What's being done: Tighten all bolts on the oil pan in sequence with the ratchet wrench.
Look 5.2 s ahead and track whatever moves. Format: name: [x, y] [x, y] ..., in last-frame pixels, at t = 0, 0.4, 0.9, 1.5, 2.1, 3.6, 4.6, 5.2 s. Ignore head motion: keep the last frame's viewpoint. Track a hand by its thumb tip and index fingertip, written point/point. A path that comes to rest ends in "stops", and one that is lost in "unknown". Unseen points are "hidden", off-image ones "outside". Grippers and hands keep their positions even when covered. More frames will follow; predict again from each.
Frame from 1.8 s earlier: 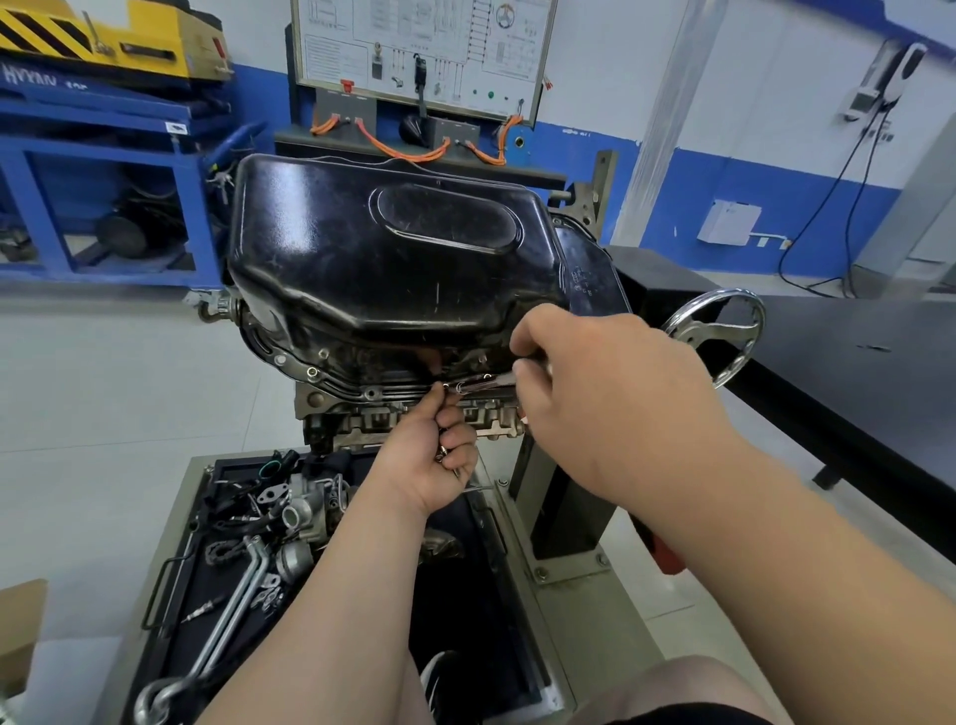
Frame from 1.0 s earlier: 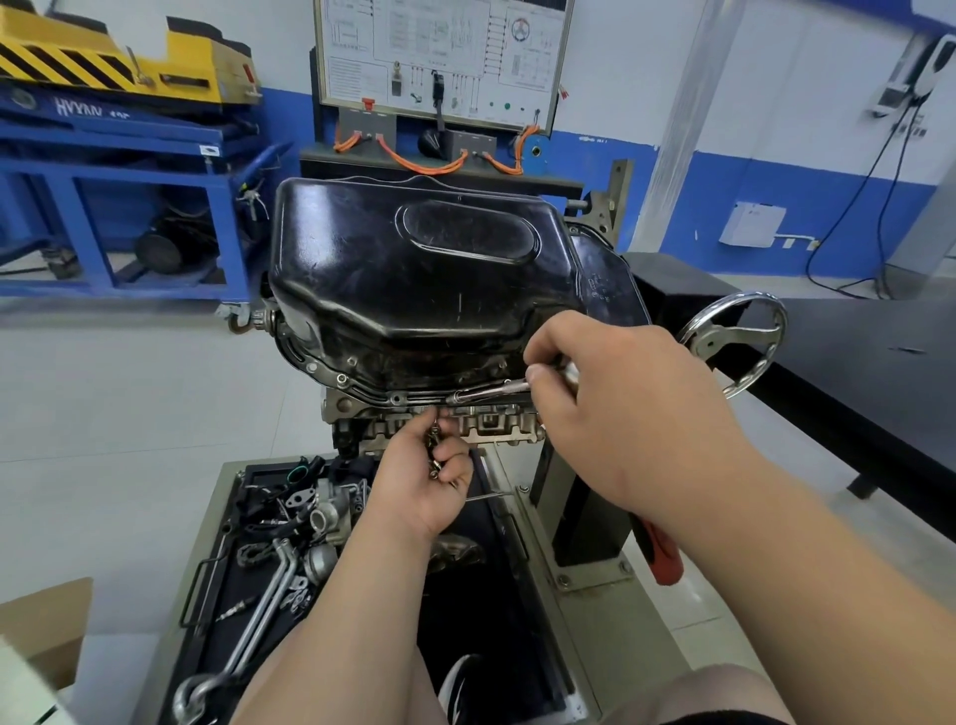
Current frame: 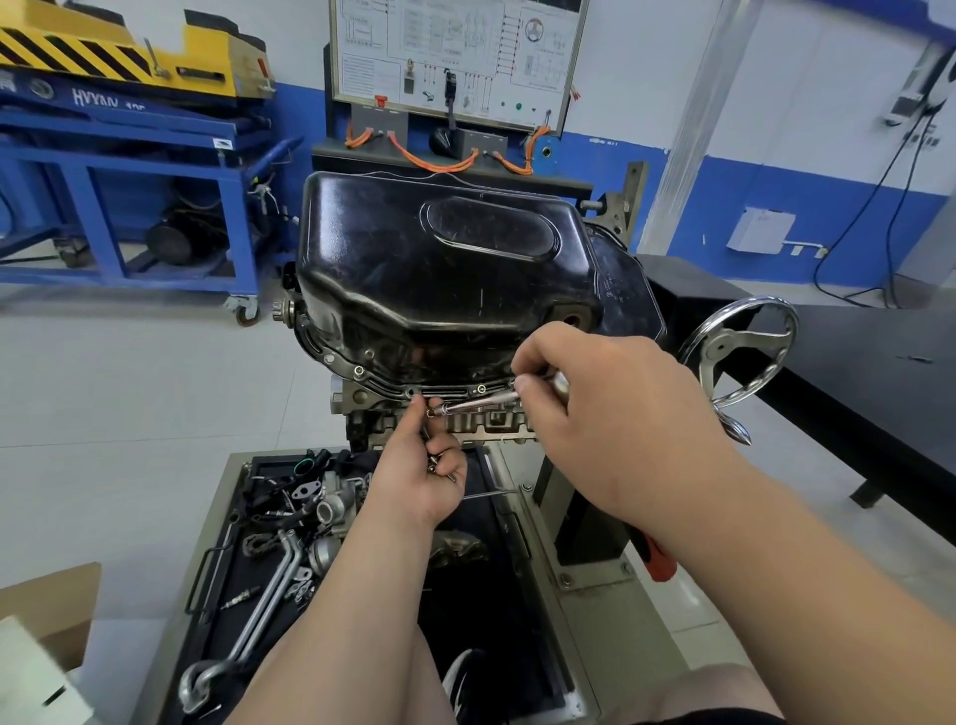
red-handled ratchet wrench with extension: [656, 556] [463, 417] [459, 409] [612, 569] [436, 389] [415, 392] [630, 506] [809, 534]
handful of bolts: [432, 457] [431, 458] [426, 454] [421, 450] [420, 449] [416, 450] [415, 447] [526, 465]
silver oil pan bolt: [432, 410] [426, 408] [425, 400] [422, 394] [415, 390] stops
left hand: [422, 394]/[439, 403] [418, 392]/[438, 405] [418, 396]/[439, 399] [418, 392]/[432, 392] [419, 390]/[429, 397] [418, 401]/[417, 413] [418, 420]/[426, 415] [540, 410]/[548, 416]
right hand: [513, 372]/[509, 375] [500, 413]/[501, 419] [499, 424]/[502, 422] [466, 410]/[448, 386] [445, 395]/[421, 345] [444, 376]/[404, 340] [473, 313]/[468, 316] [699, 357]/[690, 368]

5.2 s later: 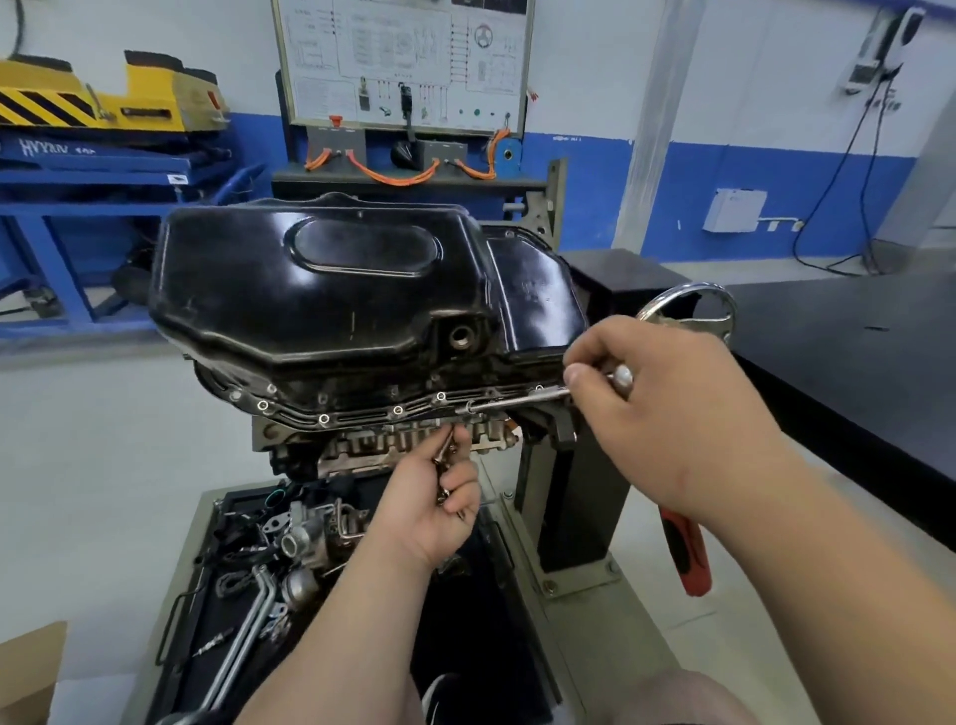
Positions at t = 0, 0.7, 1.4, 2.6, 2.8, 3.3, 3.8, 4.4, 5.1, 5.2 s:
red-handled ratchet wrench with extension: [683, 546] [765, 502] [705, 491] [686, 507] [684, 519] [693, 511] [695, 510] [549, 400] [689, 499] [685, 488]
handful of bolts: [444, 486] [562, 456] [519, 456] [501, 449] [504, 451] [504, 432] [507, 431] [499, 445] stops
silver oil pan bolt: hidden [557, 423] [518, 414] [507, 414] [510, 413] [512, 402] [518, 406] [506, 401] [502, 394] [499, 393]
left hand: [455, 427]/[464, 433] [566, 418]/[575, 420] [515, 410]/[520, 416] [490, 407]/[497, 391] [492, 406]/[500, 393] [489, 402]/[502, 393] [492, 397]/[510, 389] [485, 411]/[499, 389] [486, 411]/[497, 394] [487, 413]/[500, 400]
right hand: [567, 364]/[562, 376] [681, 373]/[673, 382] [632, 362]/[620, 371] [598, 368]/[592, 377] [587, 375]/[580, 383] [592, 375]/[583, 379] [598, 376]/[590, 380] [569, 414]/[571, 418] [559, 373]/[549, 367] [559, 365]/[542, 358]

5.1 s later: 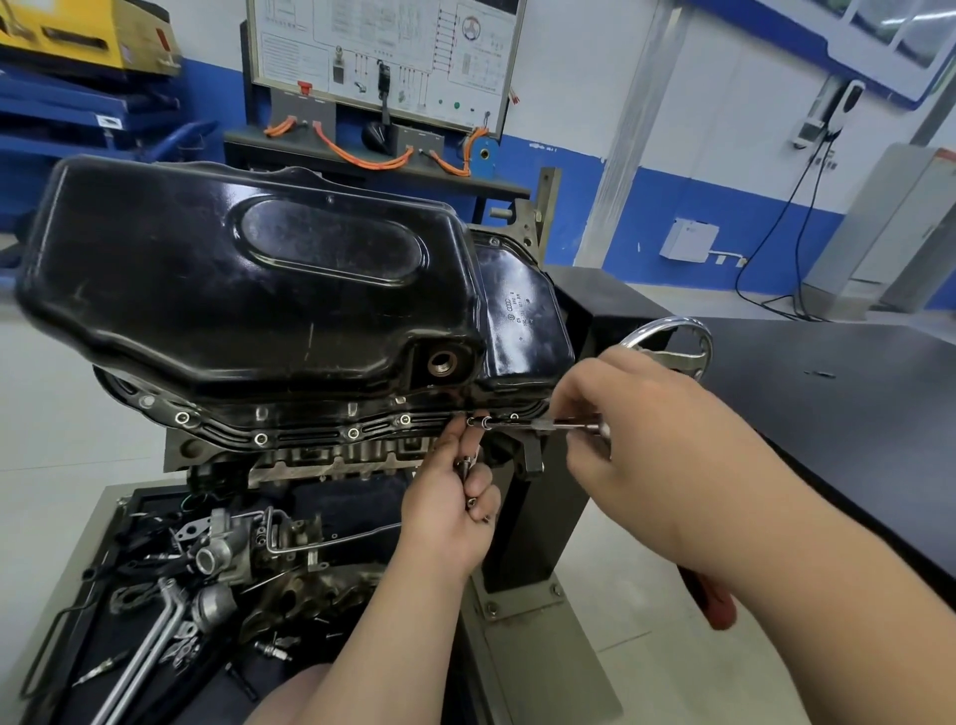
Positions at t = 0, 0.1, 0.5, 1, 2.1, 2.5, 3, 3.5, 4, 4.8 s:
red-handled ratchet wrench with extension: [710, 598] [705, 583] [697, 574] [694, 595] [677, 606] [676, 600] [773, 629] [856, 660] [841, 627] [879, 587]
handful of bolts: [466, 481] [467, 481] [470, 479] [465, 482] [462, 484] [458, 473] [497, 484] [536, 511] [558, 502] [555, 486]
silver oil pan bolt: hidden hidden hidden hidden hidden hidden hidden [549, 461] [573, 432] [570, 434]
left hand: [454, 438]/[468, 419] [455, 439]/[470, 426] [464, 410]/[472, 434] [467, 411]/[479, 425] [465, 413]/[478, 427] [459, 415]/[487, 424] [510, 441]/[523, 448] [543, 450]/[553, 467] [570, 432]/[576, 440] [567, 426]/[570, 442]
right hand: [558, 421]/[550, 415] [559, 411]/[543, 403] [554, 398]/[527, 383] [556, 413]/[527, 379] [529, 392]/[535, 370] [558, 388]/[556, 374] [670, 418]/[662, 418] [742, 461]/[740, 467] [728, 454]/[720, 452] [776, 436]/[768, 440]

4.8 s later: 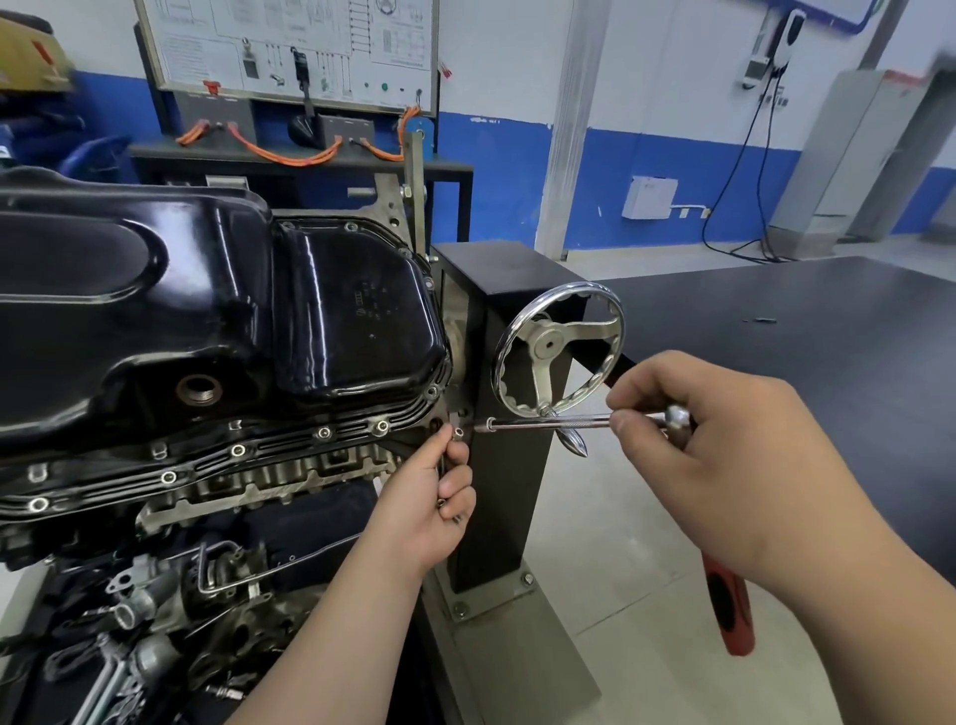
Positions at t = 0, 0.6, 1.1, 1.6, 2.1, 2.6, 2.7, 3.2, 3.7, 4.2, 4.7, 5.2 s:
red-handled ratchet wrench with extension: [727, 598] [732, 624] [727, 608] [677, 583] [637, 524] [625, 498] [620, 505] [618, 513] [622, 509] [613, 509] [606, 532] [635, 536]
handful of bolts: [444, 493] [430, 492] [435, 475] [440, 455] [444, 450] [442, 451] [442, 451] [442, 453] [440, 453] [441, 453] [438, 461] [406, 510]
silver oil pan bolt: [457, 432] [452, 444] [448, 412] [438, 388] [426, 379] [421, 379] [419, 379] [417, 381] [416, 383] [417, 383] [418, 381] [419, 394]
left hand: [454, 424]/[456, 441] [449, 434]/[451, 455] [442, 405]/[459, 409] [442, 392]/[464, 385] [435, 383]/[448, 393] [438, 383]/[448, 387] [437, 384]/[448, 389] [436, 386]/[449, 390] [436, 386]/[450, 387] [435, 384]/[451, 389] [429, 391]/[452, 393] [407, 484]/[414, 467]
right hand: [616, 419]/[608, 426] [598, 426]/[591, 436] [572, 402]/[571, 416] [541, 399]/[539, 411] [515, 365]/[486, 351] [475, 305]/[487, 309] [484, 335]/[468, 302] [484, 344]/[463, 306] [480, 313]/[466, 292] [496, 300]/[505, 323] [496, 322]/[495, 330] [538, 316]/[518, 319]

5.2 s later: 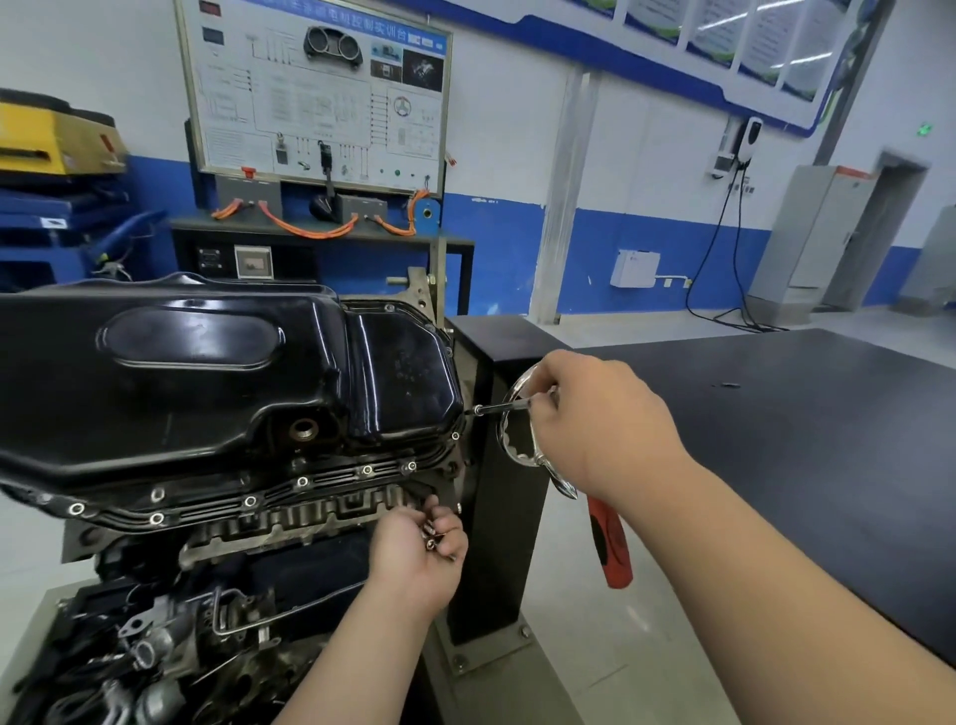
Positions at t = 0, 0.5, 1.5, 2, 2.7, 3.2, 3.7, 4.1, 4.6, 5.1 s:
red-handled ratchet wrench with extension: [608, 538] [606, 416] [518, 354] [512, 357] [487, 361] [493, 355] [504, 345] [507, 352] [484, 327] [499, 334]
handful of bolts: [432, 535] [425, 334] [388, 279] [386, 287] hidden hidden hidden [394, 235] hidden hidden
silver oil pan bolt: hidden hidden [403, 283] [395, 258] [384, 277] [388, 283] [387, 282] [375, 267] [370, 269] [369, 274]
left hand: [432, 514]/[439, 500] [452, 305]/[471, 309] [400, 255]/[396, 277] [388, 265]/[392, 284] [391, 291]/[388, 299] [390, 297]/[389, 306] [391, 296]/[390, 311] [410, 248]/[409, 246] [420, 260]/[411, 249] [421, 258]/[402, 248]
right hand: [539, 384]/[525, 385] [559, 258]/[546, 260] [494, 243]/[482, 246] [493, 242]/[481, 245] [450, 238]/[440, 242] [435, 234]/[428, 236] [423, 236]/[417, 235] [422, 218]/[417, 214] [419, 221]/[411, 214] [433, 214]/[428, 219]

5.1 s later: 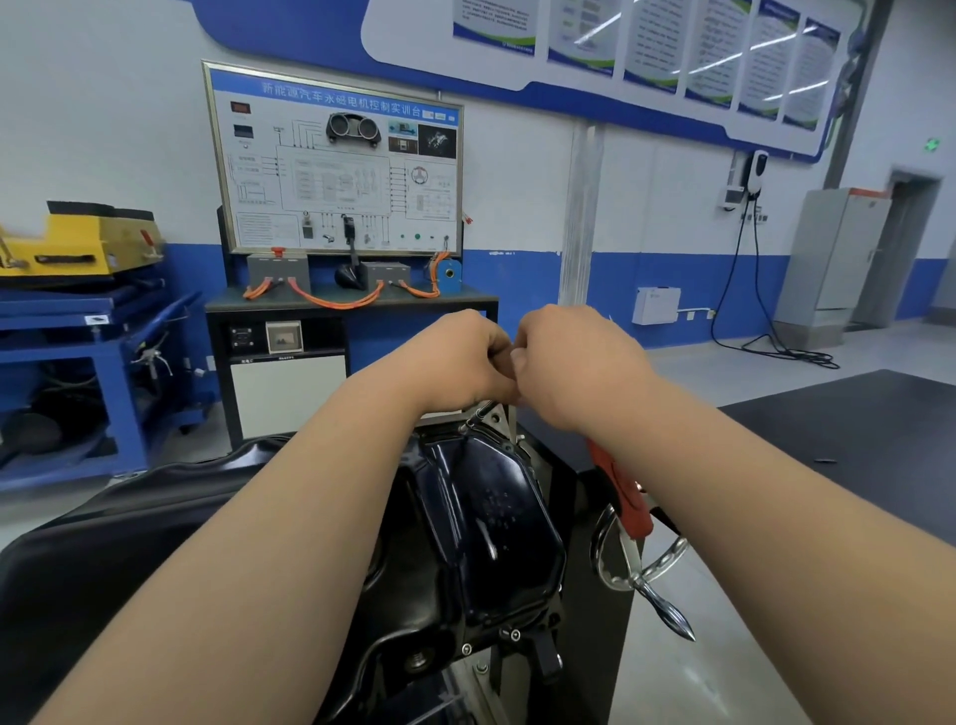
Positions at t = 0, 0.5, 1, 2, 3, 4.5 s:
red-handled ratchet wrench with extension: [623, 490] [621, 484] [609, 488] [580, 476] [521, 302] [391, 318]
handful of bolts: hidden hidden hidden hidden [404, 382] [389, 369]
left hand: [514, 396]/[493, 387] [513, 400]/[497, 399] [516, 402]/[511, 406] [515, 393]/[509, 396] [395, 348]/[427, 357] [387, 308]/[410, 323]
right hand: [529, 351]/[521, 352] [525, 363]/[510, 350] [519, 362]/[512, 347] [519, 372]/[561, 382] [521, 308]/[493, 311] [386, 326]/[387, 327]

